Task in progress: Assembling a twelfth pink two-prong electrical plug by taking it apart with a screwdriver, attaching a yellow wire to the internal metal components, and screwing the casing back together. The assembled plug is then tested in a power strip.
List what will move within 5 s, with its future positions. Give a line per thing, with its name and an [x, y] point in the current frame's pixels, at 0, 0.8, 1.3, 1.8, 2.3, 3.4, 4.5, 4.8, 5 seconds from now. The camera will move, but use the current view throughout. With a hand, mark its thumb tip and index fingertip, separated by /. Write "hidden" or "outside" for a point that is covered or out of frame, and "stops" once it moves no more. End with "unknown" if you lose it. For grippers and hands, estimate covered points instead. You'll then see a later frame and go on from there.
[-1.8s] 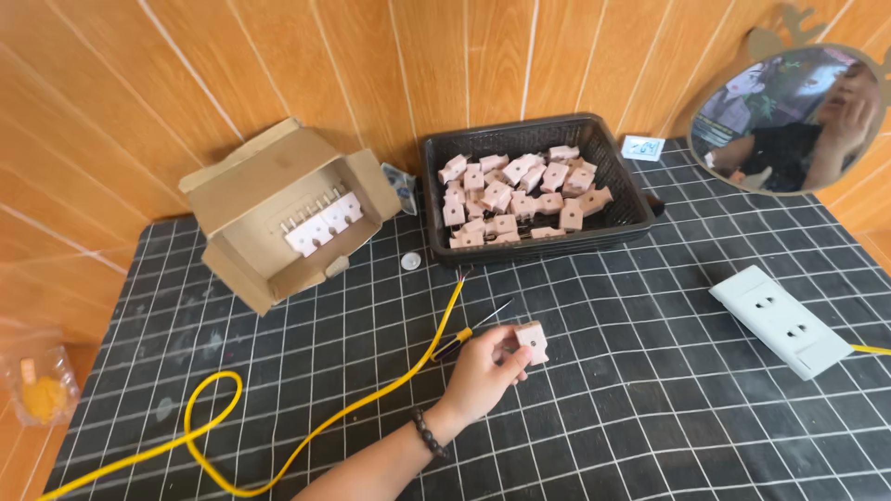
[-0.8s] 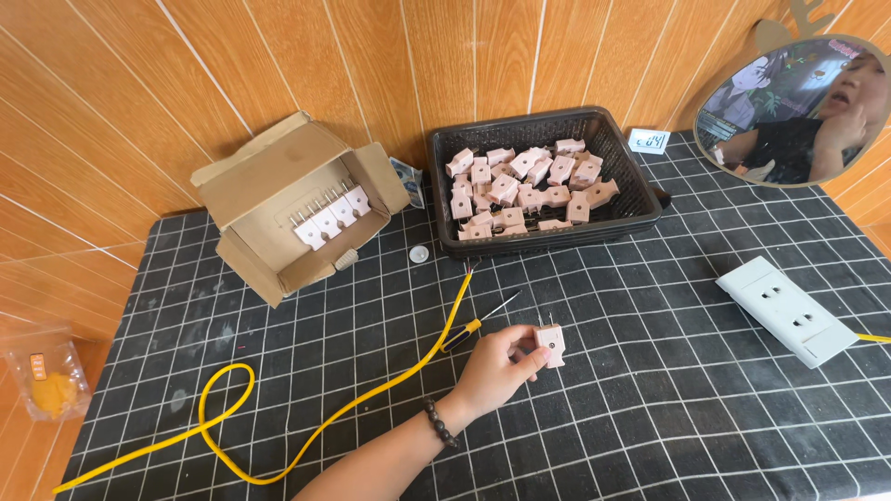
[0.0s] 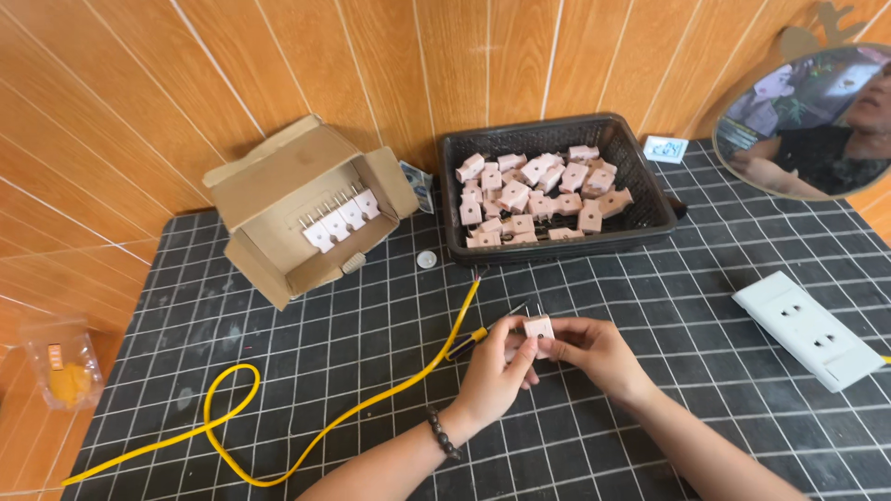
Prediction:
pink two-prong plug: [539, 334] [596, 281] [598, 283] [594, 285] [589, 289] [592, 290] [586, 295] stops
yellow-handled screwdriver: [480, 334] [523, 331] [534, 338] [535, 338] [535, 338] [527, 333] [524, 339] [526, 338] [523, 345]
left hand: [535, 342]/[533, 327] [517, 334]/[517, 319] [537, 353]/[533, 328] [538, 349]/[533, 330] [534, 351]/[529, 333] [523, 343]/[523, 325] [531, 346]/[516, 309] [530, 346]/[514, 304] [503, 330]/[505, 302]
right hand: [542, 344]/[530, 329] [591, 299]/[586, 277] [591, 302]/[590, 281] [586, 304]/[590, 287] [580, 307]/[593, 294] [587, 306]/[598, 296] [582, 309]/[593, 301] stops

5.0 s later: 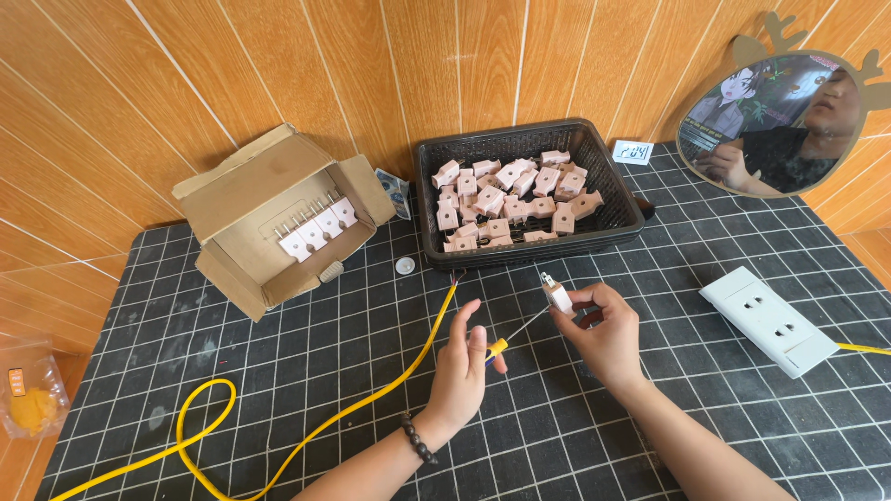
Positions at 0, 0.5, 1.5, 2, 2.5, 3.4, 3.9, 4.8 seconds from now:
left hand: [480, 331]/[483, 304] [493, 339]/[483, 304] [499, 343]/[493, 312] [495, 342]/[495, 317] [498, 341]/[516, 340] [505, 359]/[512, 337] [516, 360]/[536, 333] [506, 357]/[522, 328]
right hand: [556, 310]/[563, 302] [559, 307]/[568, 297] [560, 307]/[570, 296] [561, 306]/[570, 298] [563, 310]/[570, 296] [552, 319]/[560, 313] [556, 320]/[564, 310] [549, 327]/[553, 318]

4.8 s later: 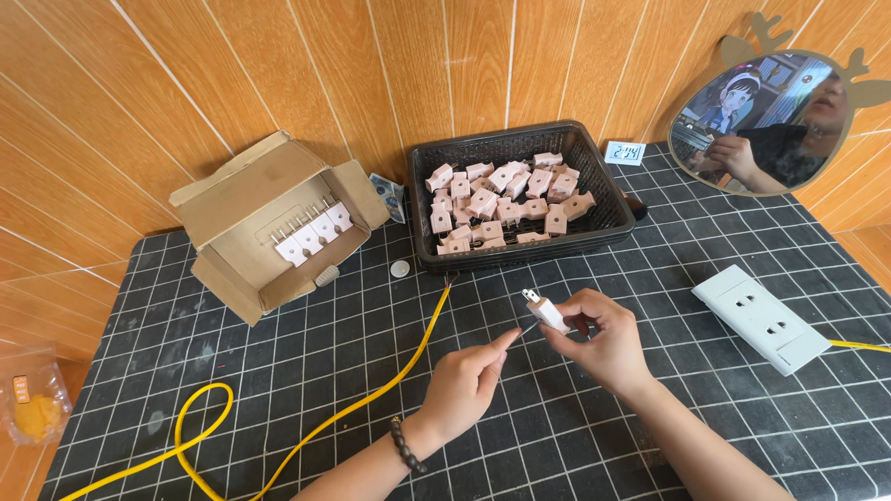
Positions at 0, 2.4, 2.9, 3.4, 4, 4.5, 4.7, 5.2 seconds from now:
pink two-prong plug: [547, 313] hidden hidden [272, 264] stops
yellow-handled screwdriver: [507, 345] [484, 362] [484, 362] [484, 362] [484, 362] [481, 358] [479, 356] [476, 352]
pink two-prong plug: [441, 220] [441, 220] [441, 220] [441, 220] [478, 261] [514, 301] [516, 303] [547, 298]
left hand: [502, 359]/[518, 330] [282, 261]/[262, 253] [263, 247]/[254, 244] [374, 237]/[375, 238] [449, 210]/[450, 214] [520, 322]/[522, 312] [512, 349]/[511, 321] [466, 359]/[474, 342]

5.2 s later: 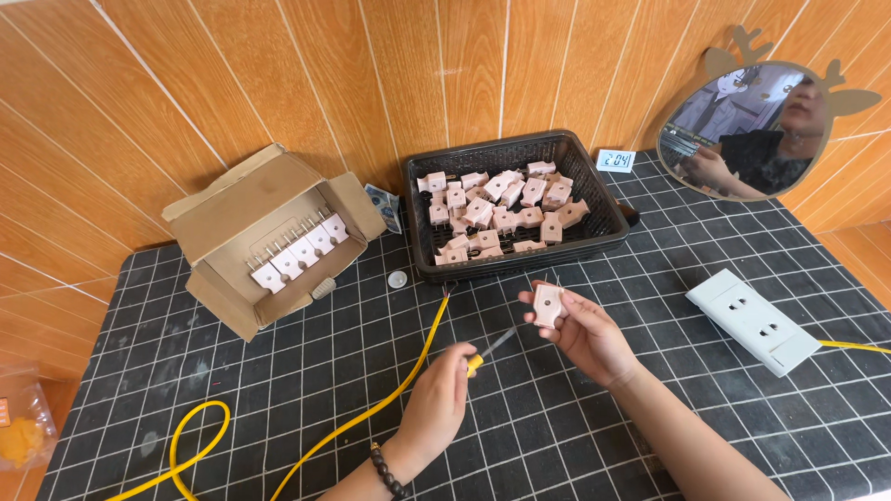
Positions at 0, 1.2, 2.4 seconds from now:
right hand: [562, 296]/[532, 284] [547, 318]/[527, 292] [562, 303]/[526, 290]

